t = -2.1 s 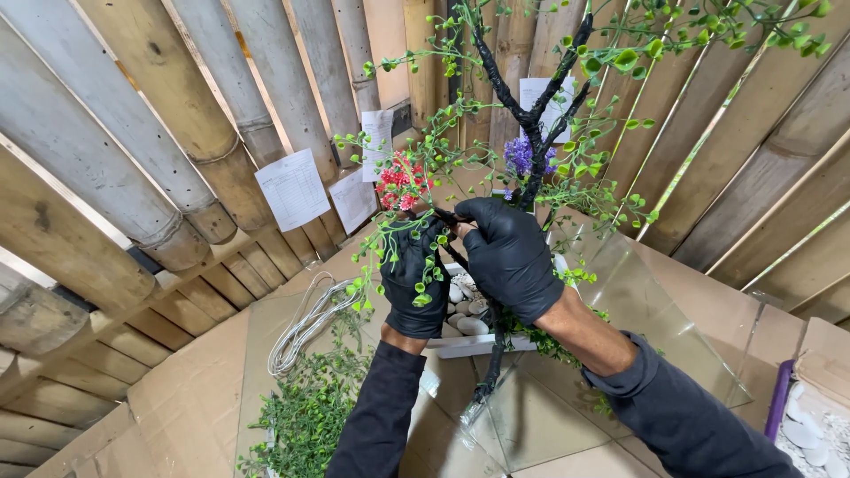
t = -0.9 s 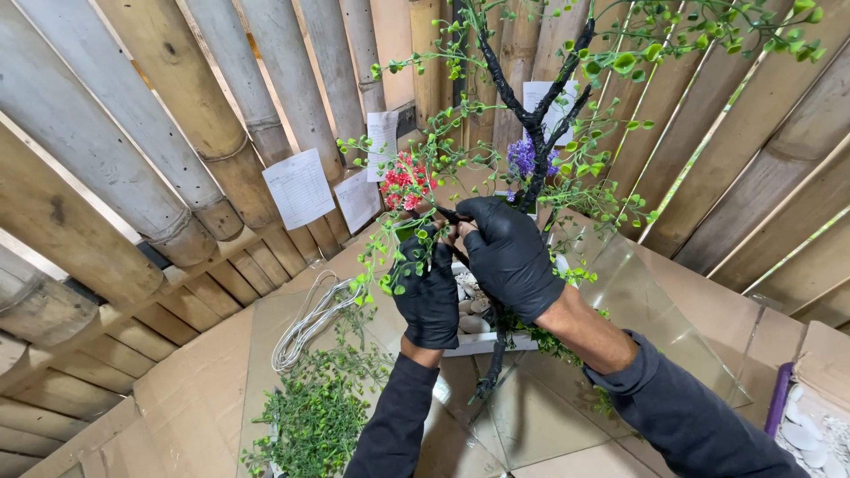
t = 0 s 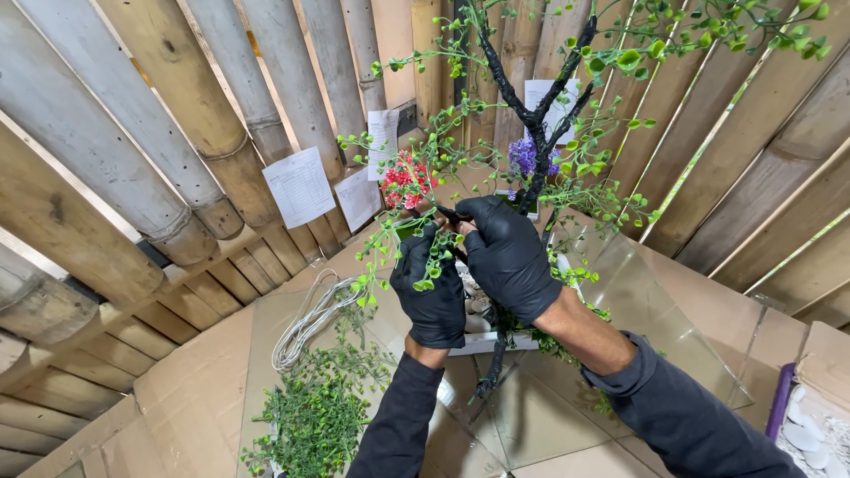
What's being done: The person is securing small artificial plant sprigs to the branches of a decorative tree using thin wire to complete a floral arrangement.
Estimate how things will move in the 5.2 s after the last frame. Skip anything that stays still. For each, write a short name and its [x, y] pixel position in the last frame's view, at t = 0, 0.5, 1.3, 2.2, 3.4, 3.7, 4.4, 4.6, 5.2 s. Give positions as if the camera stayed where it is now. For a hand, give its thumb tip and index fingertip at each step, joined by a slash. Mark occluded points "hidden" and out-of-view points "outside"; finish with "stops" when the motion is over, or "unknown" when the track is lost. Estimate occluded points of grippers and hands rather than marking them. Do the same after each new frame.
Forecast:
green round-leaf plastic sprig: [405, 243] [411, 246] [419, 247] [391, 254] stops
left hand: [462, 246]/[436, 229] [453, 233]/[428, 222] [460, 228]/[430, 221] [388, 329]/[392, 322] [363, 431]/[359, 416] [353, 431]/[349, 415] [413, 464]/[402, 440] [420, 461]/[402, 434] [410, 444]/[409, 398]
right hand: [462, 217]/[459, 203] [459, 216]/[458, 204] [457, 212]/[455, 202] [571, 330]/[559, 294] unknown

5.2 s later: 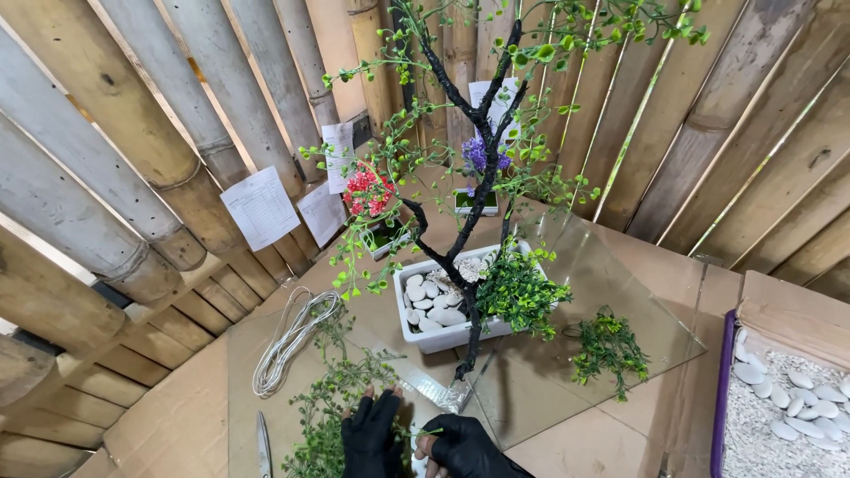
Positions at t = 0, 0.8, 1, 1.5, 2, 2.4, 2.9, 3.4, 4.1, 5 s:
green round-leaf plastic sprig: [409, 441] outside [399, 477] [415, 477] [403, 471] [373, 433] [389, 415] [451, 391] [467, 364] [432, 199]
left hand: [406, 439]/[398, 394] [382, 424]/[360, 391] [385, 438]/[358, 398] [426, 443]/[443, 469] [424, 447]/[411, 449] [413, 397]/[400, 384] [429, 379]/[416, 371] [521, 407]/[476, 336] [531, 370]/[522, 341] [505, 201]/[508, 197]
right hand: [419, 433]/[417, 452] [427, 473]/outside [424, 470]/outside [440, 477]/outside outside/[446, 466] [480, 445]/[471, 400] [481, 404]/[489, 384] [526, 370]/[527, 352] [543, 357]/[536, 343] [545, 227]/[543, 209]

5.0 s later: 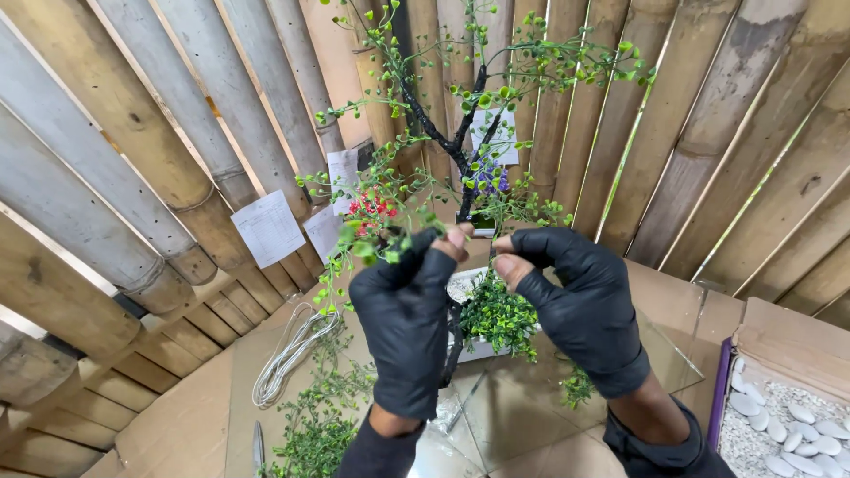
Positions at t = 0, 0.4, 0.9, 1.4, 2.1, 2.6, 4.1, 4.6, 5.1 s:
green round-leaf plastic sprig: [392, 232] [385, 116] [393, 102] [396, 92] [402, 90] [403, 82] stops
left hand: [457, 236]/[462, 231] [431, 139]/[427, 143] [441, 134]/[431, 140] [437, 130]/[425, 137] [441, 128]/[432, 130] [447, 126]/[435, 130] [444, 125]/[437, 127] stops
right hand: [502, 259]/[501, 242] [513, 186]/[526, 155] [494, 156]/[508, 104] [487, 158]/[485, 100] [456, 158]/[470, 107] [460, 159]/[469, 121] [457, 156]/[470, 125] stops

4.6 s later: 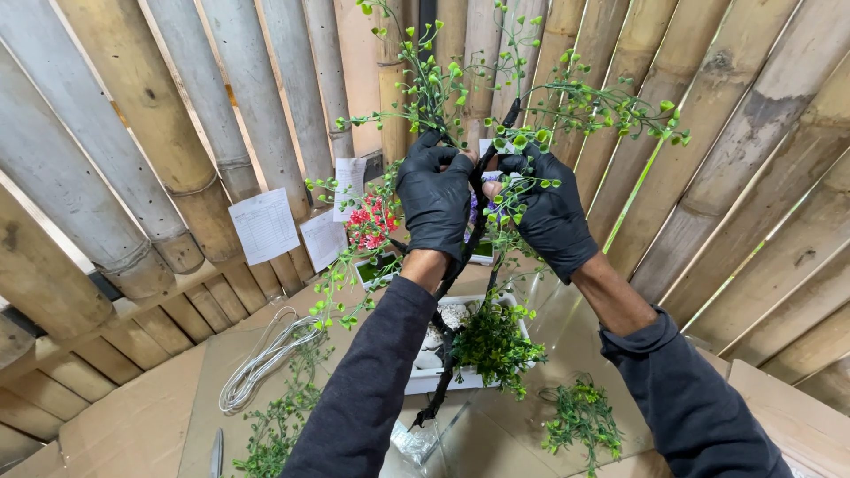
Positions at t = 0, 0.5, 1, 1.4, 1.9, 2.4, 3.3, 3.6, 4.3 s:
green round-leaf plastic sprig: [436, 101] [441, 99] [438, 106] [439, 109] [440, 105] [447, 109] [454, 112] [455, 116] [447, 102]
right hand: [477, 184]/[494, 160] [476, 179]/[494, 155] [486, 178]/[493, 158] [471, 175]/[485, 157] [479, 182]/[489, 165] [476, 171]/[494, 144] stops

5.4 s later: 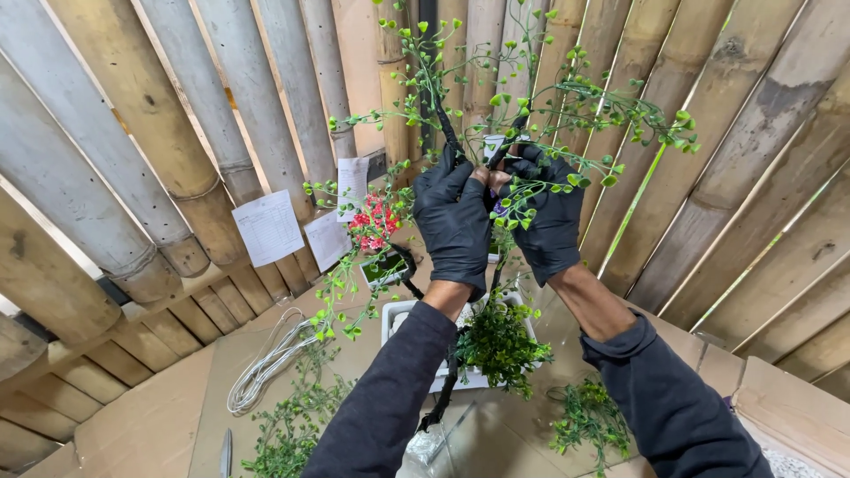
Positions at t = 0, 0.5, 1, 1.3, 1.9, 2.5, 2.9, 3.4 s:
green round-leaf plastic sprig: [481, 104] [440, 110] [426, 105] stops
left hand: [486, 160]/[469, 154] [476, 165]/[461, 159] [469, 175]/[458, 163] [467, 179]/[460, 164] [460, 320]/[458, 298] outside outside outside/[340, 464]
right hand: [514, 174]/[514, 147] [487, 172]/[500, 141] [505, 176]/[521, 138] [507, 191]/[521, 140] [552, 250]/[587, 198] outside outside outside/[335, 466]

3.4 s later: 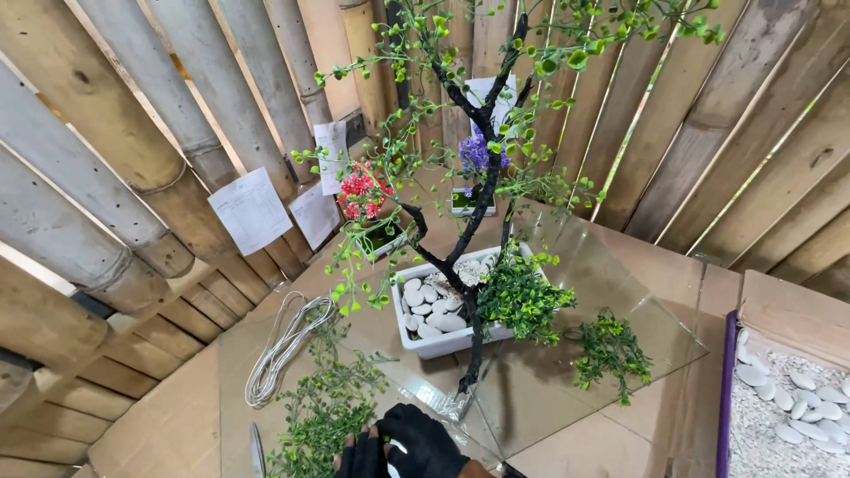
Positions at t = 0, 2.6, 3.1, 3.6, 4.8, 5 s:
left hand: [386, 444]/[374, 427] [403, 431]/[391, 408] unknown
right hand: [382, 446]/[371, 429] [415, 415]/[404, 405] [393, 428]/[383, 429] [400, 421]/[395, 416] [422, 410]/[422, 404] [419, 407]/[414, 401]

